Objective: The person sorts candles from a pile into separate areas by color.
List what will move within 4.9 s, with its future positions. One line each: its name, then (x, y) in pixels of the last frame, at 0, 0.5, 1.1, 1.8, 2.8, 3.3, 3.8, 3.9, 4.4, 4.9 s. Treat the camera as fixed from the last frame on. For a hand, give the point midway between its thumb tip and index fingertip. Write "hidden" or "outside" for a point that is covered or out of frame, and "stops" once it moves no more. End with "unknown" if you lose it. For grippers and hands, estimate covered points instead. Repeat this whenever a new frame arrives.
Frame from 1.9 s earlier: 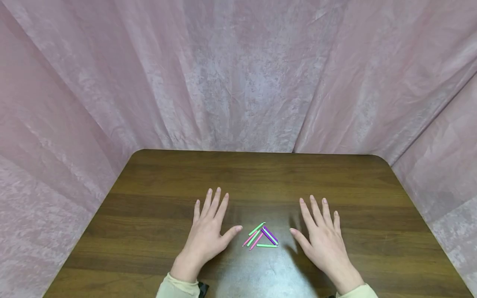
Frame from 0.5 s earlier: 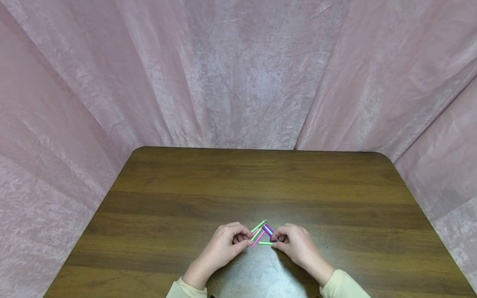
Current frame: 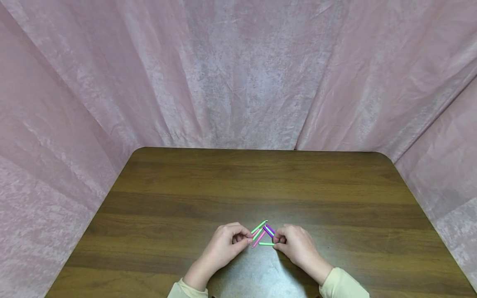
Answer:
green candle: (269, 244) (268, 246) (268, 239) (272, 220) (268, 206) stops
left hand: (249, 239) (249, 237) (248, 237) (248, 235) (247, 228) (247, 228) (249, 230) stops
right hand: (272, 245) (272, 247) (273, 240) (276, 222) (272, 205) stops

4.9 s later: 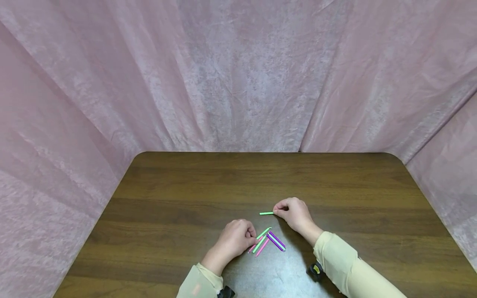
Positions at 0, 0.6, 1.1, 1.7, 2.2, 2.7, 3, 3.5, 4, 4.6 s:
green candle: (263, 233) (263, 233) (263, 233) (263, 230) (256, 225) (254, 222) (255, 222) (263, 223) (264, 222) (265, 218)
left hand: (254, 239) (253, 240) (252, 242) (252, 239) (250, 237) (248, 234) (248, 233) (255, 230) (256, 223) (257, 219)
right hand: (272, 211) (271, 211) (271, 211) (271, 209) (274, 206) (276, 207) (278, 207) (282, 208) (283, 213) (284, 221)

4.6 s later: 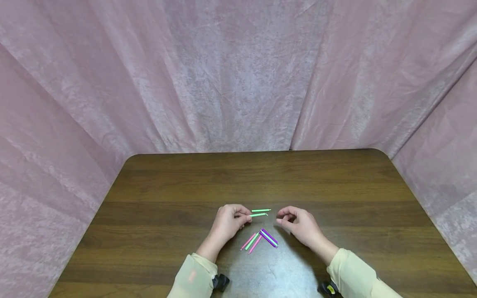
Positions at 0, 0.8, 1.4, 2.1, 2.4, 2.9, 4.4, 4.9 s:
left hand: (249, 217) (248, 211) (248, 208) (250, 207) stops
right hand: (275, 217) (272, 235) (271, 242) stops

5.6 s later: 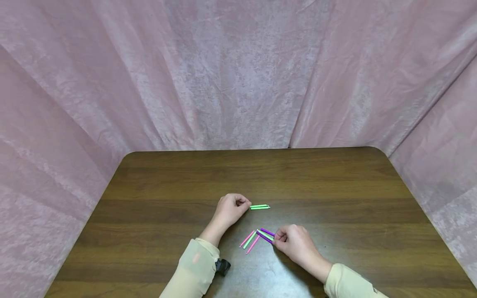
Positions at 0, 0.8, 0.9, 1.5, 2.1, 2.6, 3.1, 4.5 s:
green candle: (266, 236) (268, 230) (269, 230) (269, 229) (269, 225) (268, 221) (267, 217) (262, 209)
left hand: (248, 204) (248, 210) (248, 211) (249, 217) (250, 224) (247, 235) (245, 241) (243, 246)
right hand: (273, 241) (275, 236) (276, 235) (277, 232) (275, 226) (274, 222) (273, 218) (268, 209)

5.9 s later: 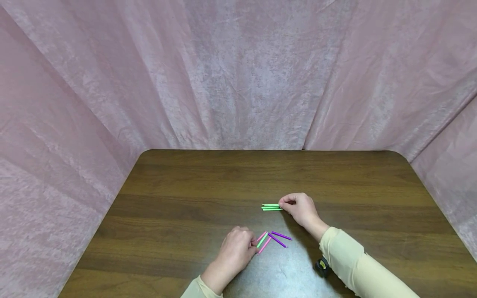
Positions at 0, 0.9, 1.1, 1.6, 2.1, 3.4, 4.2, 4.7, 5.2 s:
green candle: (262, 241) (263, 240) (263, 240) (263, 240) (263, 240) (267, 230) (272, 223) (270, 216) (270, 212)
left hand: (254, 248) (252, 246) (251, 245) (252, 244) (251, 242) (254, 232) (259, 224) (258, 217) (258, 213)
right hand: (278, 203) (277, 204) (277, 204) (277, 204) (278, 203) (284, 212) (289, 216) (289, 225) (288, 232)

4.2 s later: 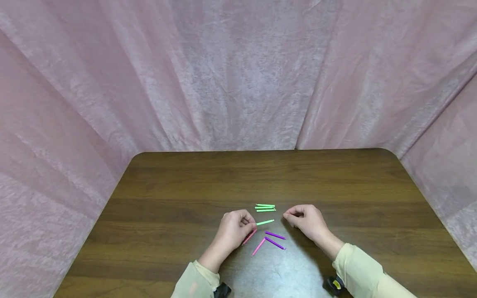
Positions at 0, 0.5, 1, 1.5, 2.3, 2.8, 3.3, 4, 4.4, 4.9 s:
green candle: (265, 223) (263, 216) (262, 212) (262, 211) (264, 207) stops
left hand: (252, 225) (251, 218) (251, 214) (251, 211) (254, 208) (255, 203) stops
right hand: (282, 215) (282, 225) (281, 231) (280, 236) (278, 241) (279, 244) (280, 245) (280, 247) stops

